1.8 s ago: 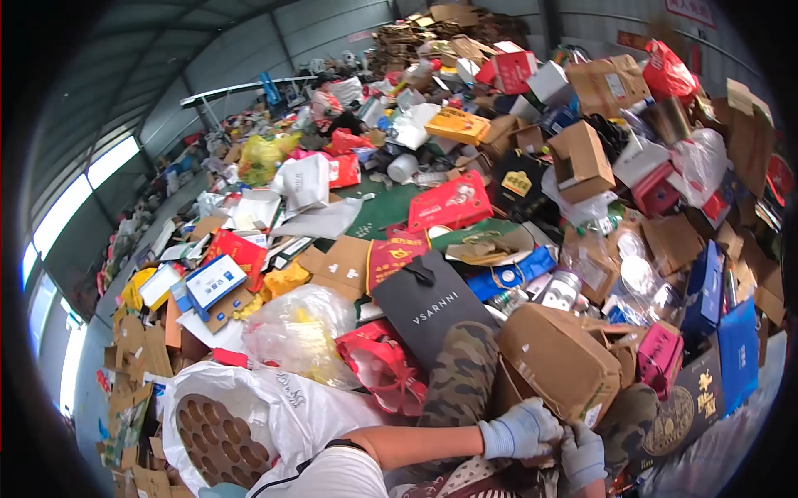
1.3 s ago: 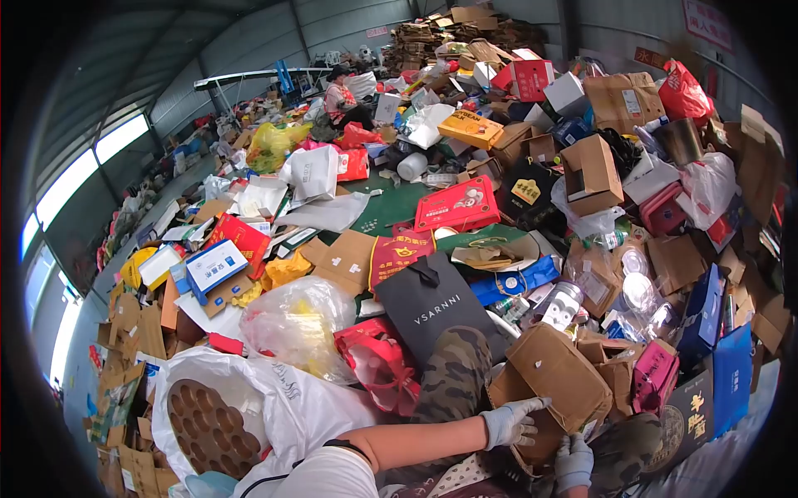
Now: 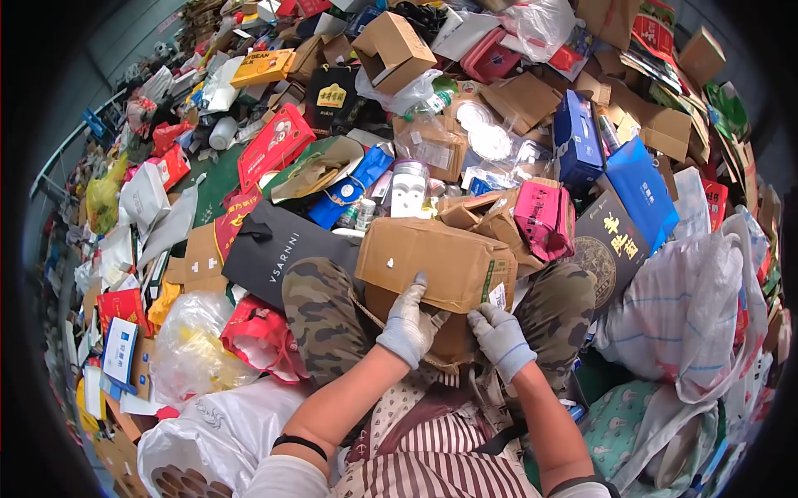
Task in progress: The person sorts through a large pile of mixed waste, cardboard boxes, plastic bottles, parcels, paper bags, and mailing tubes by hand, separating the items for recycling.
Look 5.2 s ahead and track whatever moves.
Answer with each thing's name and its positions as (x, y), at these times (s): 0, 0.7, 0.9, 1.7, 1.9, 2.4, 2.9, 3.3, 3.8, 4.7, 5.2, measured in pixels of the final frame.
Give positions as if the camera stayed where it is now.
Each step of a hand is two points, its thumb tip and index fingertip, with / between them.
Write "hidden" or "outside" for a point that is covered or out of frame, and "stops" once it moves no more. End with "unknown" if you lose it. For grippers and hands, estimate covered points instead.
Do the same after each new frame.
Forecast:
brown cardboard box with green print: (435, 280) (431, 272) (431, 273) (431, 274) (433, 272) (443, 284) (398, 293) (283, 307) (281, 293) hidden hidden
taped brown parcel box with white shipping labels: (493, 218) (493, 218) (493, 218) (493, 218) (493, 218) (493, 218) (493, 218) (493, 218) (493, 218) (493, 218) (516, 212)
pink carton: (544, 220) (544, 220) (544, 220) (544, 220) (544, 220) (544, 220) (544, 220) (544, 220) (544, 220) (546, 202) (555, 197)
knife with cream handle: hidden hidden hidden (487, 271) hidden hidden hidden hidden (370, 334) (556, 235) (591, 232)
left hand: (424, 273)/(424, 271) (421, 266)/(420, 266) (422, 267)/(422, 267) (438, 237)/(432, 228) (430, 237)/(428, 226) (443, 241)/(444, 217) (343, 269)/(311, 266) (164, 304)/(175, 291) (245, 288)/(246, 273) (338, 184)/(343, 182) (522, 211)/(495, 203)
right hand: (471, 314)/(472, 314) (470, 298)/(477, 297) (471, 299)/(476, 301) (427, 279)/(424, 266) (398, 267)/(395, 248) (445, 299)/(461, 283) (483, 329)/(505, 304) (335, 417)/(338, 398) (355, 405)/(335, 398) (588, 175)/(574, 182) (625, 185)/(613, 187)

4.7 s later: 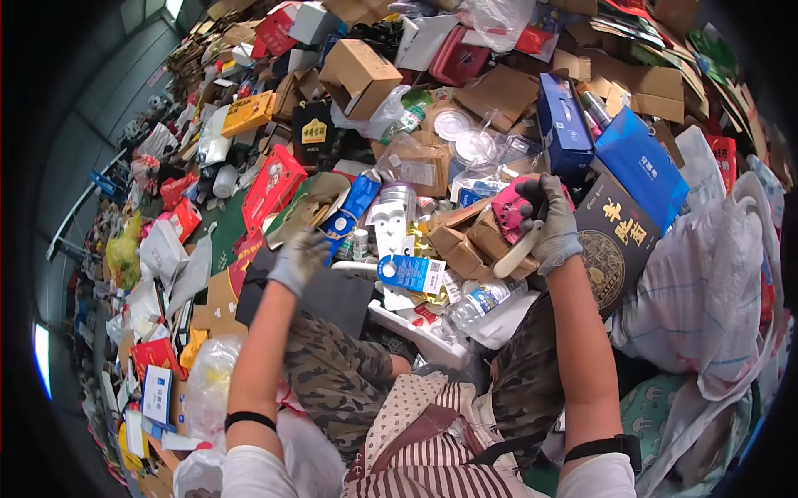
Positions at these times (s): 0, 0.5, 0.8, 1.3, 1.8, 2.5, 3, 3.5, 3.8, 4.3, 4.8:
taped brown parcel box with white shipping labels: (459, 249) (472, 241) (472, 235) (398, 258) (374, 301) (435, 390) (428, 379) (427, 376) (432, 376) (436, 396) (432, 352)
knife with cream handle: (519, 250) (559, 241) (544, 242) (523, 273) (496, 335) (451, 416) (449, 414) (413, 402) (427, 387) (447, 364) (473, 387)
left hand: (302, 234)/(309, 230) (502, 219)/(476, 215) (503, 216)/(479, 218) (370, 276)/(338, 221) (292, 301)/(283, 266) (404, 361)/(407, 338) (397, 437)/(386, 378) (401, 435)/(386, 379) (407, 435)/(391, 379) (411, 375)/(407, 349) (422, 381)/(414, 356)
right hand: (547, 175)/(532, 186) (595, 175)/(582, 181) (578, 172)/(561, 180) (510, 193)/(505, 197) (444, 279)/(455, 248) (453, 348)/(442, 347) (442, 424)/(440, 419) (410, 406)/(416, 396) (412, 410)/(427, 402) (449, 367)/(462, 359) (443, 367)/(448, 372)

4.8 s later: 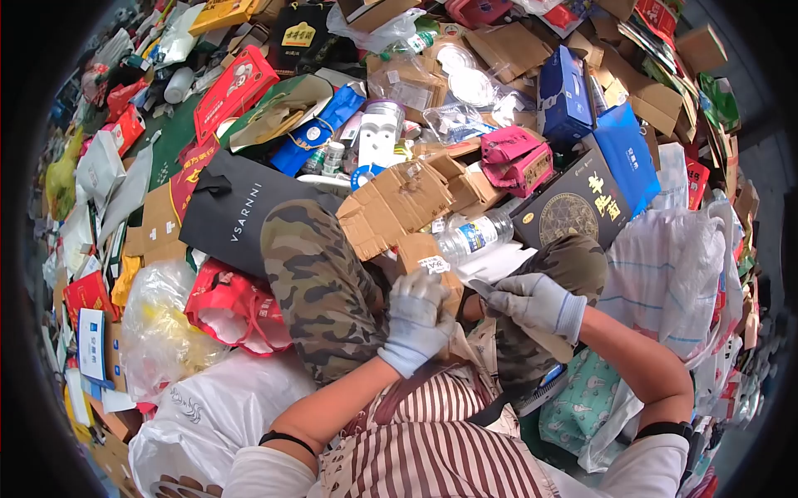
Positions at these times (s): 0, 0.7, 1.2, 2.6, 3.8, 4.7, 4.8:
taped brown parcel box with white shipping labels: (431, 284) (435, 293) (439, 294) (445, 290) (444, 274) stops
knife with cream handle: (524, 321) (474, 325) (474, 325) (484, 364) hidden hidden hidden
left hand: (449, 316)/(447, 285) (439, 272)/(434, 248) (441, 274)/(436, 251) (450, 274)/(443, 250) (456, 289)/(436, 274) (443, 285)/(427, 256) (445, 285)/(431, 255)
right hand: (493, 298)/(489, 305) (456, 287)/(453, 291) (455, 282)/(460, 284) (458, 315)/(465, 316) (471, 299)/(475, 297) (459, 286)/(464, 286) (463, 281)/(466, 279)

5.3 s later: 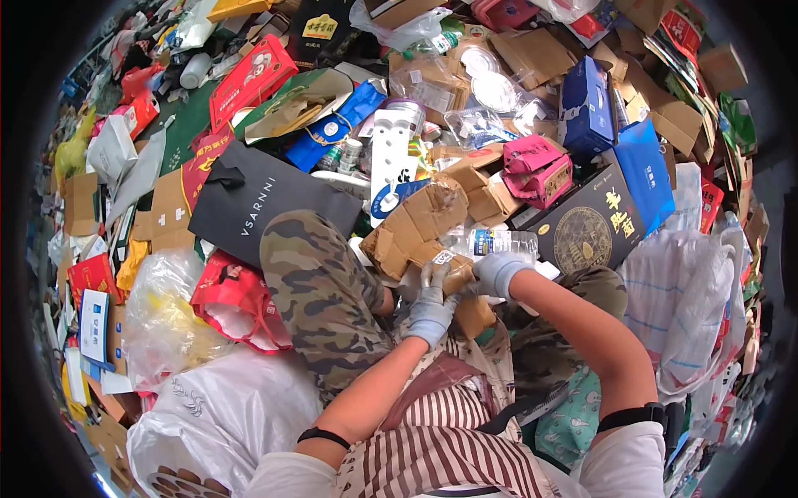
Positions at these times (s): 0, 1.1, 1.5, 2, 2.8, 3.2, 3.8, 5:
taped brown parcel box with white shipping labels: (456, 286) (453, 287) (456, 286) (468, 296) (463, 290) (461, 292) (442, 299) (445, 281)
knife with cream handle: hidden hidden hidden (517, 333) (498, 333) (505, 335) (495, 327) (501, 404)
left hand: (455, 298)/(445, 267) (459, 304)/(450, 276) (463, 300)/(456, 279) (468, 284)/(460, 264) (468, 293)/(460, 259) (472, 293)/(460, 259) (447, 317)/(419, 286) (440, 330)/(417, 290)
right hand: (473, 293)/(482, 282) (472, 289)/(478, 291) (469, 312)/(478, 305) (487, 283)/(495, 284) (474, 287)/(494, 278) (484, 297)/(494, 282) (459, 292)/(460, 276) (502, 338)/(484, 346)

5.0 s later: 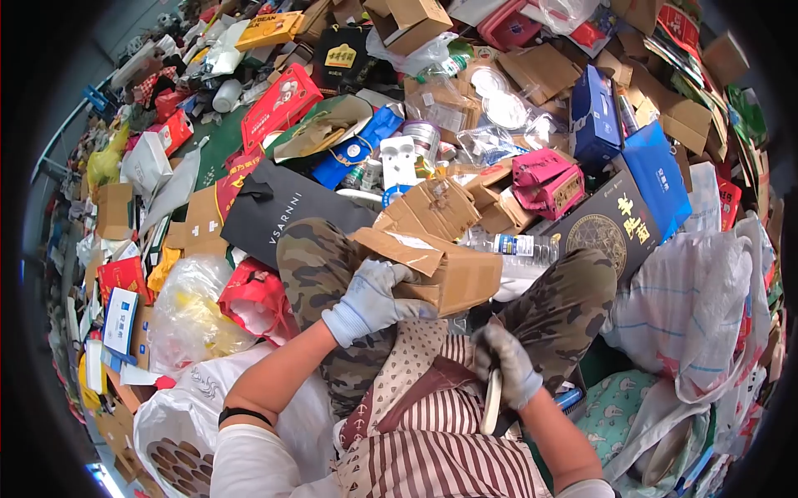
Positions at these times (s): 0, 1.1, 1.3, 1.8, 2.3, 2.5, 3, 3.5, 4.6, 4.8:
taped brown parcel box with white shipping labels: (436, 271) (420, 295) (423, 296) (424, 296) (435, 288) (430, 293) (393, 238) (281, 246) hidden hidden
knife with cream handle: (493, 396) (480, 302) (480, 303) (492, 382) hidden hidden hidden hidden hidden (535, 244)
left hand: (430, 316)/(412, 281) (445, 336)/(429, 322) (447, 336)/(426, 319) (426, 365)/(420, 358) (406, 312)/(411, 305) (400, 313)/(404, 307) (325, 259)/(327, 255) (227, 299)/(237, 284) (355, 417)/(397, 414) (529, 417)/(548, 420)
right hand: (492, 327)/(477, 338) (476, 299)/(480, 305) (470, 301)/(479, 304) (464, 322)/(489, 311) (451, 304)/(482, 285) (446, 304)/(476, 278) (457, 296)/(466, 238) (310, 349)/(294, 299) (504, 172)/(502, 169) (518, 178)/(517, 175)

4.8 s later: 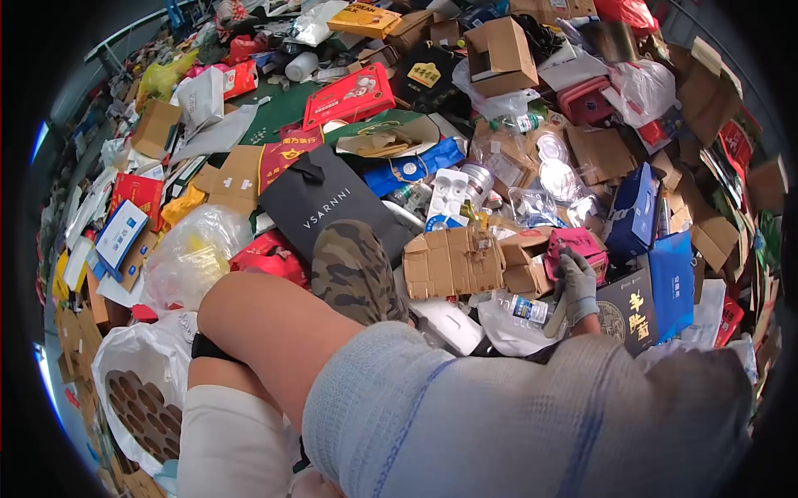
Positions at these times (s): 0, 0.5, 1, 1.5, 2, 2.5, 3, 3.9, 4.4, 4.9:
pink carton: (576, 255) (597, 242) (613, 253) (600, 265) (584, 264) (599, 267) (593, 255) (578, 267) stops
knife with cream handle: (557, 315) (595, 267) (586, 268) (552, 263) (533, 278) (579, 256) (612, 282) (613, 279) (519, 298) (523, 370)
flattened brown cardboard box: (454, 261) (454, 261) (480, 273) (77, 182) (287, 258) hidden hidden hidden hidden hidden
brown cardboard box with red logo: (526, 261) (526, 261) (526, 261) (526, 261) (526, 261) (526, 261) (526, 261) (534, 181) (479, 253) (472, 265)
left hand: (545, 453)/(554, 460) (472, 216)/(469, 186) (447, 267)/(444, 246) (85, 206)/(84, 201) (236, 248)/(241, 256) (94, 255)/(91, 249) (495, 216)/(474, 208) (497, 185)/(463, 144) (434, 237)/(397, 218) (479, 322)/(490, 308)
right hand: (563, 254)/(562, 250) (623, 222)/(618, 216) (612, 223)/(606, 219) (576, 215)/(569, 215) (537, 224)/(530, 225) (606, 222)/(599, 219) (646, 260)/(640, 254) (630, 237)/(623, 232) (504, 305)/(507, 292) (557, 322)/(528, 315)

